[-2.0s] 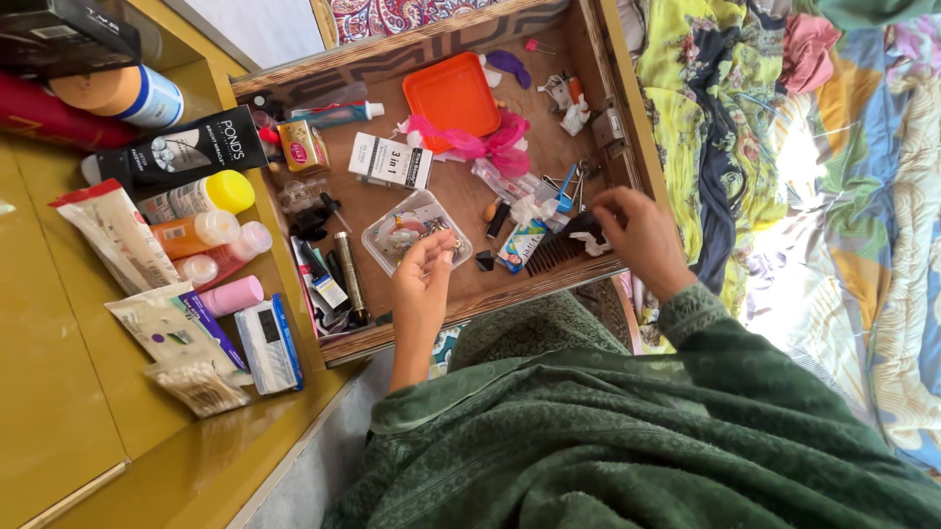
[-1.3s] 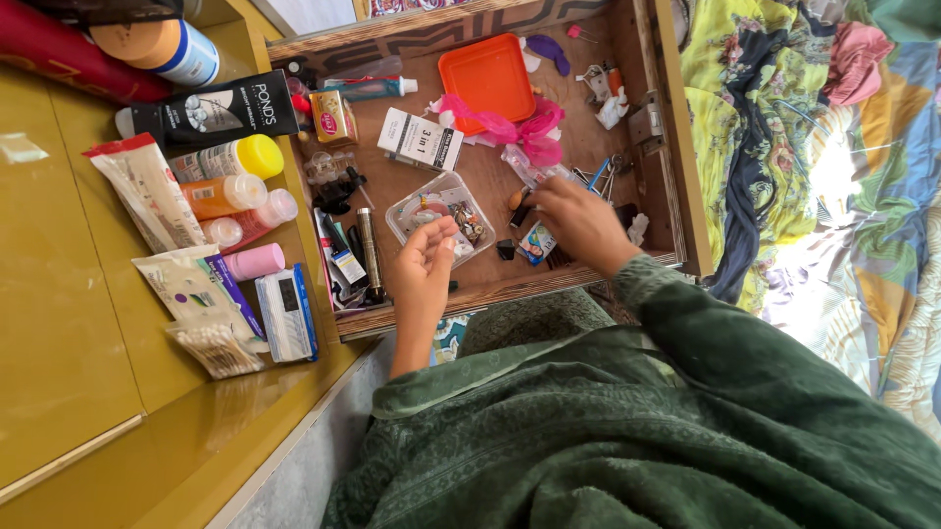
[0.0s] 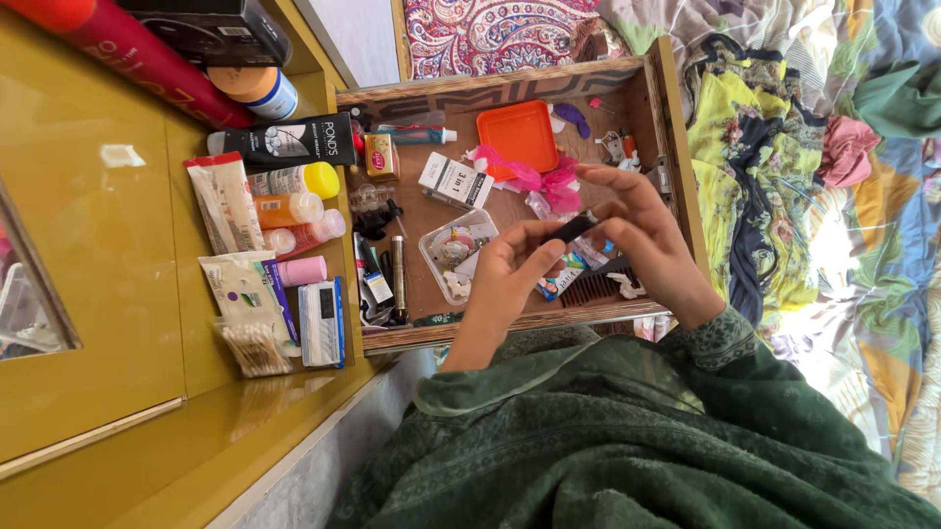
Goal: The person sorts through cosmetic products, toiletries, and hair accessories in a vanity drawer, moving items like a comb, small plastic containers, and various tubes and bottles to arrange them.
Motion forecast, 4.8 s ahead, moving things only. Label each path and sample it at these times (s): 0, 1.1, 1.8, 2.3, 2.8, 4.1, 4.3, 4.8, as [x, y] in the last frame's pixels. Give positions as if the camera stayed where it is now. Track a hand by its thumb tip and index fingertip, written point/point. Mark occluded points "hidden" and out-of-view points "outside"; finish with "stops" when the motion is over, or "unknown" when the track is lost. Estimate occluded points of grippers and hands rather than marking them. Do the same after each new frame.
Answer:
small black cosmetic tube: [570, 229] [509, 267] [463, 245] [478, 263] [481, 253] stops
left hand: [558, 244]/[562, 227] [503, 276]/[505, 254] [404, 306]/[387, 274] [410, 306]/[397, 276] [429, 293]/[416, 265] [471, 234]/[466, 209] [480, 235]/[475, 210] [461, 259]/[454, 233]
right hand: [601, 233]/[594, 185] [532, 259]/[529, 248] [473, 242]/[459, 232] [473, 246]/[469, 245] [475, 247]/[464, 248] [624, 157]/[630, 144] [614, 166]/[621, 152] [631, 137]/[639, 123]

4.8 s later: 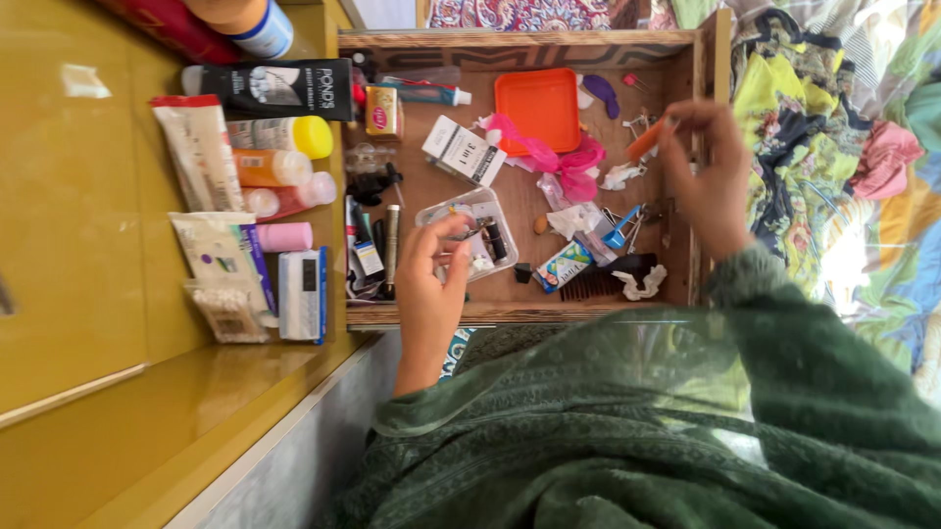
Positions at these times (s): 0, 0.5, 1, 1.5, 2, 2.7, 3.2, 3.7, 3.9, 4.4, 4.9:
small orange tube: [647, 140] [476, 257] [480, 241] [477, 229] [485, 234] [490, 226] [490, 226] [490, 226] [490, 226] hidden hidden
metal trinket with white loop: [637, 125] [637, 125] [637, 125] [637, 125] [637, 125] [637, 125] [637, 125] [680, 172] [577, 218] [529, 212] [501, 215]
small white earring card: [634, 139] [634, 139] [634, 139] [634, 139] [634, 139] [634, 139] [634, 139] [634, 139] [634, 139] [634, 119] [634, 94]
thin cotton swab: hidden hidden [564, 230] [604, 227] [622, 212] hidden hidden [482, 253] hidden hidden hidden
left hand: [463, 248]/[458, 220] [486, 264]/[478, 242] [478, 245]/[479, 231] [487, 226]/[468, 222] [480, 236]/[481, 228] [438, 247]/[447, 222] [411, 252]/[418, 227] [509, 238]/[503, 207] [578, 235]/[566, 198] [533, 235]/[523, 231] [496, 233]/[484, 234]
right hand: [665, 129]/[676, 115] [496, 254]/[489, 233] [558, 234]/[555, 213] [604, 230]/[599, 215] [641, 221]/[636, 207] [665, 115]/[659, 112] [647, 98]/[647, 102] [652, 164]/[662, 148] [591, 235]/[596, 216] [632, 134]/[626, 135] [647, 85]/[648, 83]

